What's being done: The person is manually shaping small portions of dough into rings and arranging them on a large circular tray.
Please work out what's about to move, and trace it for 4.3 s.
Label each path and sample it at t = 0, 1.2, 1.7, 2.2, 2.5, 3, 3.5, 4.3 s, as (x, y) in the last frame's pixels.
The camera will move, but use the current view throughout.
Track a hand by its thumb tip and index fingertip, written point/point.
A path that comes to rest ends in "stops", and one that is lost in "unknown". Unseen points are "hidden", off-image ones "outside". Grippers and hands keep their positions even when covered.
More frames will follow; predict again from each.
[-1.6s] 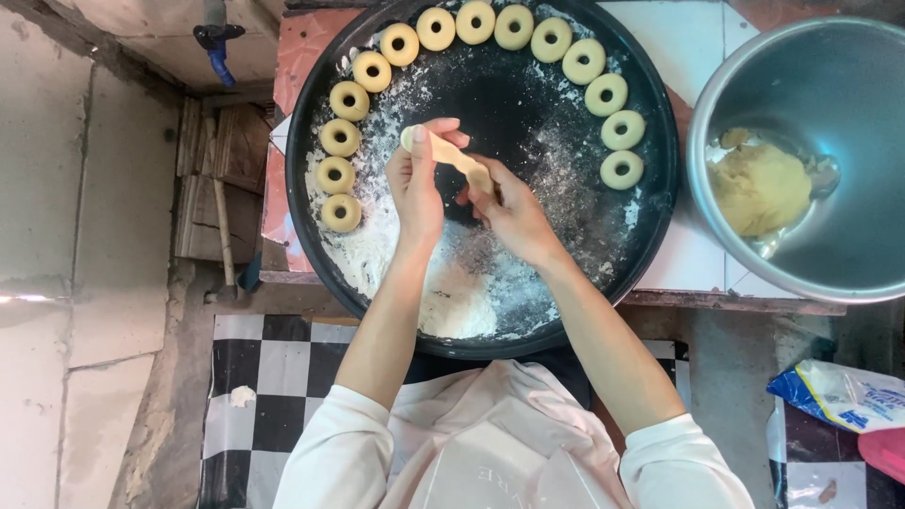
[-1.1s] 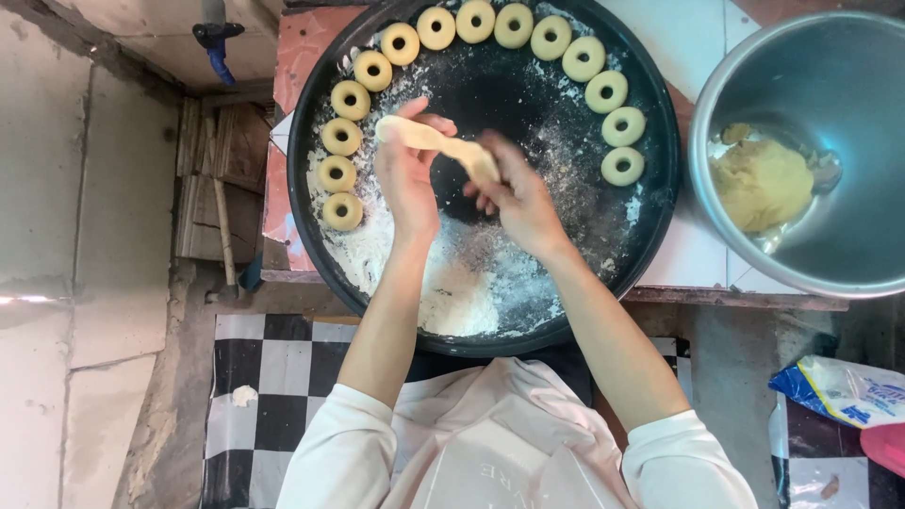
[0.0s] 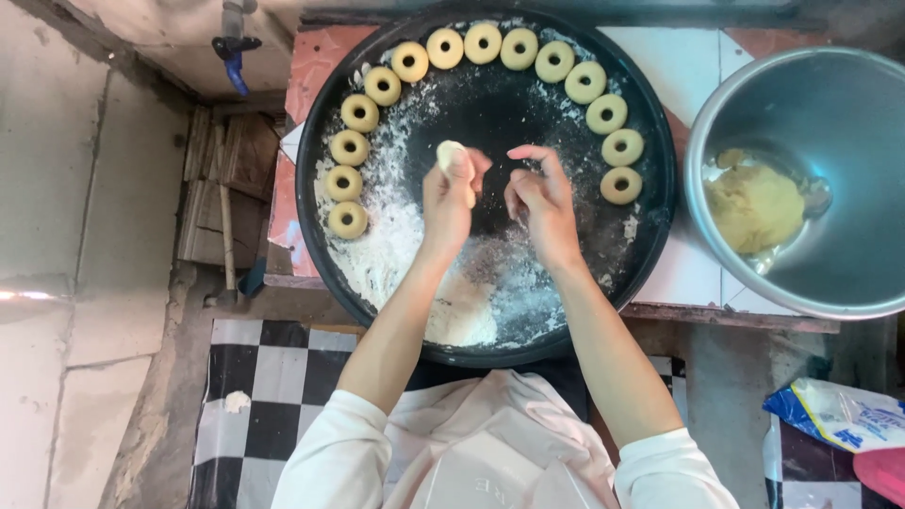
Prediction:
small pale yellow piece of dough: (454, 165) (494, 171) (471, 173) (495, 177) (461, 166) (423, 170) (472, 202) (506, 208)
left hand: (460, 152)/(491, 164) (485, 167)/(513, 158) (435, 146)/(473, 148) (500, 174)/(516, 160) (471, 161)/(480, 143) (395, 145)/(433, 192) (457, 169)/(462, 148) (455, 148)/(492, 152)
right hand: (521, 177)/(514, 154) (495, 177)/(486, 198) (480, 200)/(494, 147) (496, 186)/(514, 136) (520, 167)/(516, 139) (487, 186)/(470, 174) (455, 210)/(458, 154) (521, 165)/(510, 207)

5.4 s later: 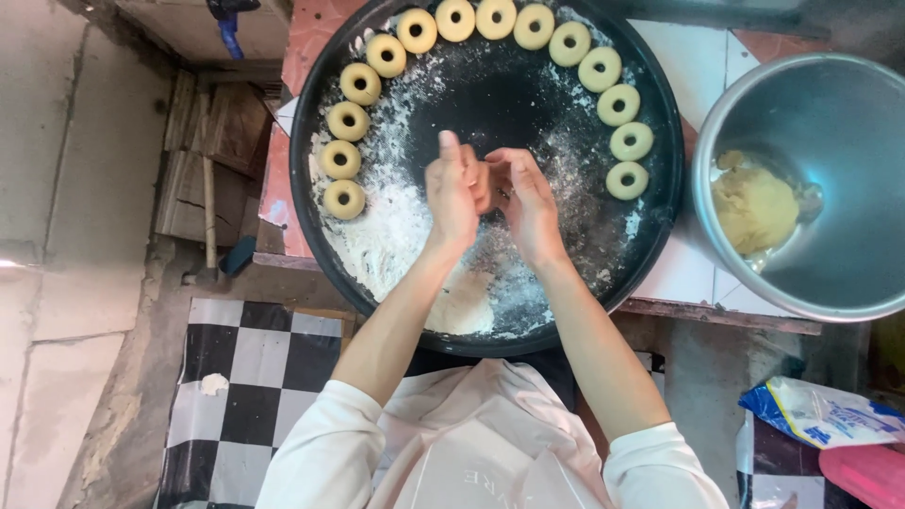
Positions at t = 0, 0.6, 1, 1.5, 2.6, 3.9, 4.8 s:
small pale yellow piece of dough: hidden (486, 175) (526, 177) (541, 181) (479, 154) (475, 178) (520, 166)
left hand: (443, 133)/(468, 181) (472, 147)/(479, 123) (503, 150)/(512, 125) (541, 182)/(541, 139) (497, 150)/(488, 132) (441, 131)/(464, 120) (483, 132)/(498, 139)
right hand: (526, 158)/(496, 155) (469, 194)/(482, 141) (524, 169)/(506, 181) (531, 175)/(545, 147) (516, 163)/(502, 149) (474, 190)/(474, 155) (495, 180)/(517, 132)

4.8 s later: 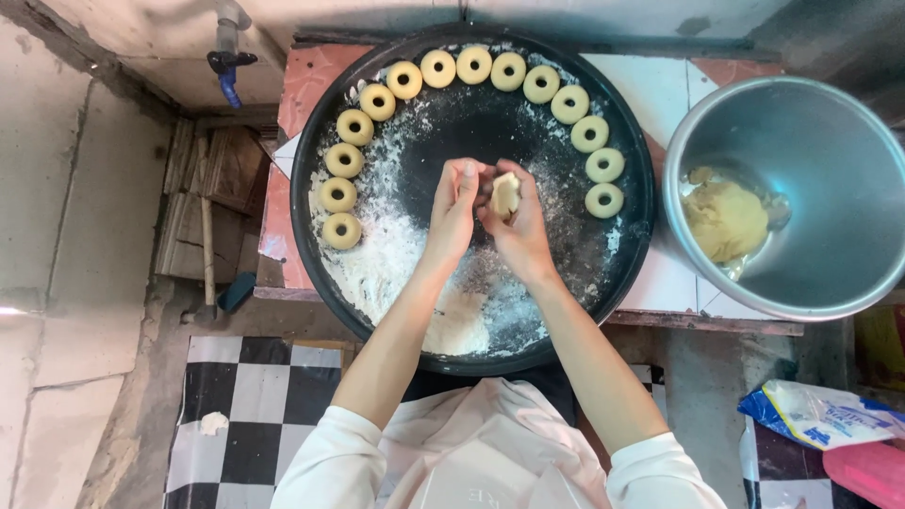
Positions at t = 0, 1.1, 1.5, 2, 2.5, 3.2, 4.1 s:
small pale yellow piece of dough: (505, 195) (523, 197) (529, 206) (464, 212) (473, 213) (485, 213) (508, 204)
left hand: (469, 167)/(483, 173) (510, 192)/(507, 166) (535, 216)/(543, 185) (453, 168)/(472, 214) (465, 203)/(459, 178) (435, 162)/(472, 153) (446, 163)/(477, 158)
right hand: (482, 209)/(500, 165) (519, 195)/(530, 165) (548, 182)/(536, 149) (490, 197)/(481, 184) (475, 208)/(469, 182) (480, 209)/(474, 216) (501, 185)/(481, 211)

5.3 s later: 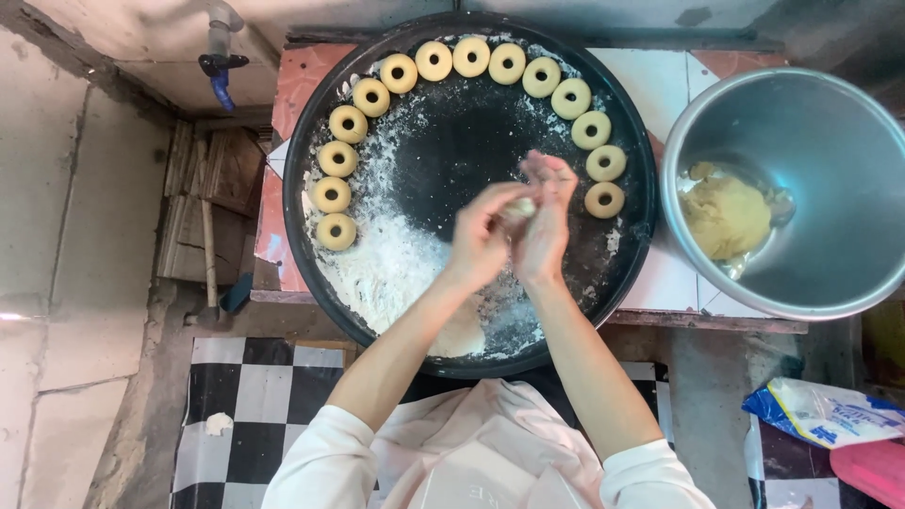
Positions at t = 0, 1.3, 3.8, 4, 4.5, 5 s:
small pale yellow piece of dough: (518, 211) hidden hidden (479, 187) (464, 189) (464, 192)
left hand: (523, 213)/(538, 190) (500, 206)/(507, 139) (474, 235)/(487, 163) (488, 189)/(507, 173) (462, 157)/(484, 184) (476, 175)/(492, 200)
right hand: (526, 191)/(541, 162) (523, 242)/(526, 164) (459, 312)/(486, 220) (496, 173)/(529, 112) (460, 203)/(450, 195) (470, 201)/(455, 220)

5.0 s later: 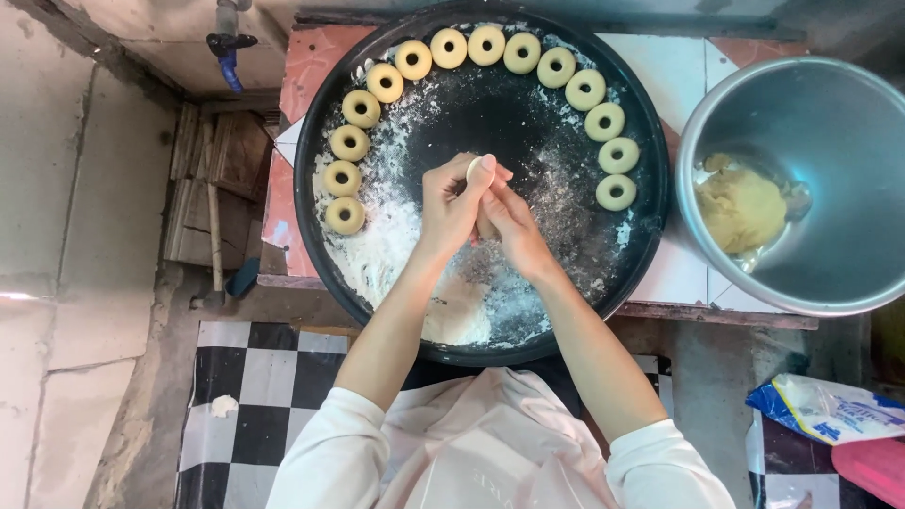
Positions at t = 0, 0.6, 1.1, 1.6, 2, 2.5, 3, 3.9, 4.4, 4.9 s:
small pale yellow piece of dough: (478, 175) (489, 170) (476, 157) (463, 163) (450, 168) (448, 170) (427, 178) (446, 159) (464, 170) hidden
left hand: (491, 157)/(506, 184) (492, 158)/(509, 182) (481, 157)/(498, 147) (465, 153)/(472, 128) (463, 155)/(456, 121) (408, 151)/(452, 129) (370, 146)/(405, 131) (448, 153)/(475, 157) (472, 160)/(473, 132) (411, 148)/(441, 204)
right hand: (483, 185)/(467, 204) (492, 180)/(479, 204) (482, 177)/(471, 208) (479, 187)/(467, 209) (469, 193)/(462, 186) (477, 195)/(465, 200) (460, 215)/(461, 166) (512, 184)/(515, 158) (496, 185)/(496, 160) (490, 190)/(484, 170)

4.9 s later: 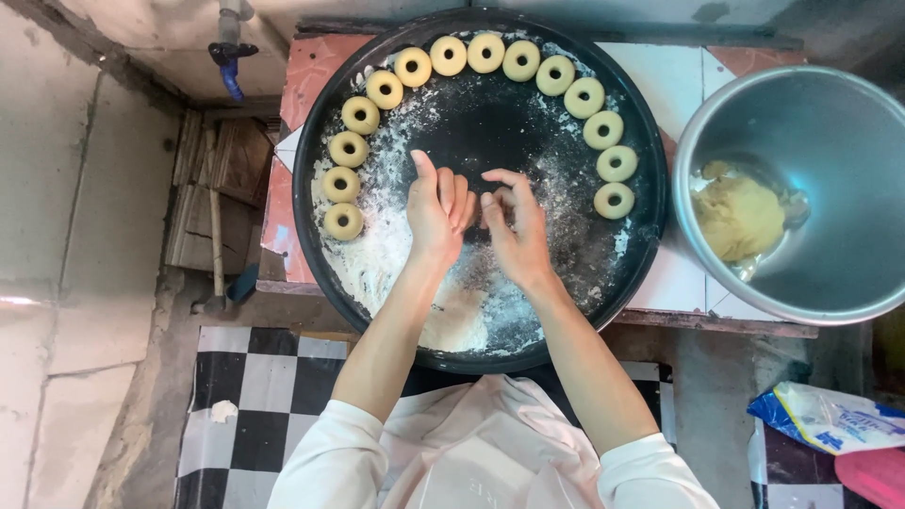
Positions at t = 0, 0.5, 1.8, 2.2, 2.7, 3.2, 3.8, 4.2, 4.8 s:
small pale yellow piece of dough: hidden hidden (467, 204) (471, 203) (496, 192) (517, 205) (522, 196) (525, 192) (488, 169)
left hand: (411, 156)/(441, 211) (450, 162)/(457, 203) (457, 197)/(451, 167) (447, 158)/(460, 144) (459, 152)/(466, 154) (485, 163)/(488, 168) (528, 197)/(525, 174) (538, 202)/(520, 156) (492, 178)/(500, 155)
right hand: (489, 197)/(483, 177) (494, 194)/(477, 182) (479, 198)/(479, 169) (458, 214)/(462, 176) (485, 196)/(484, 169) (525, 179)/(511, 211) (527, 184)/(544, 170) (587, 169)/(555, 136) (558, 175)/(523, 135)

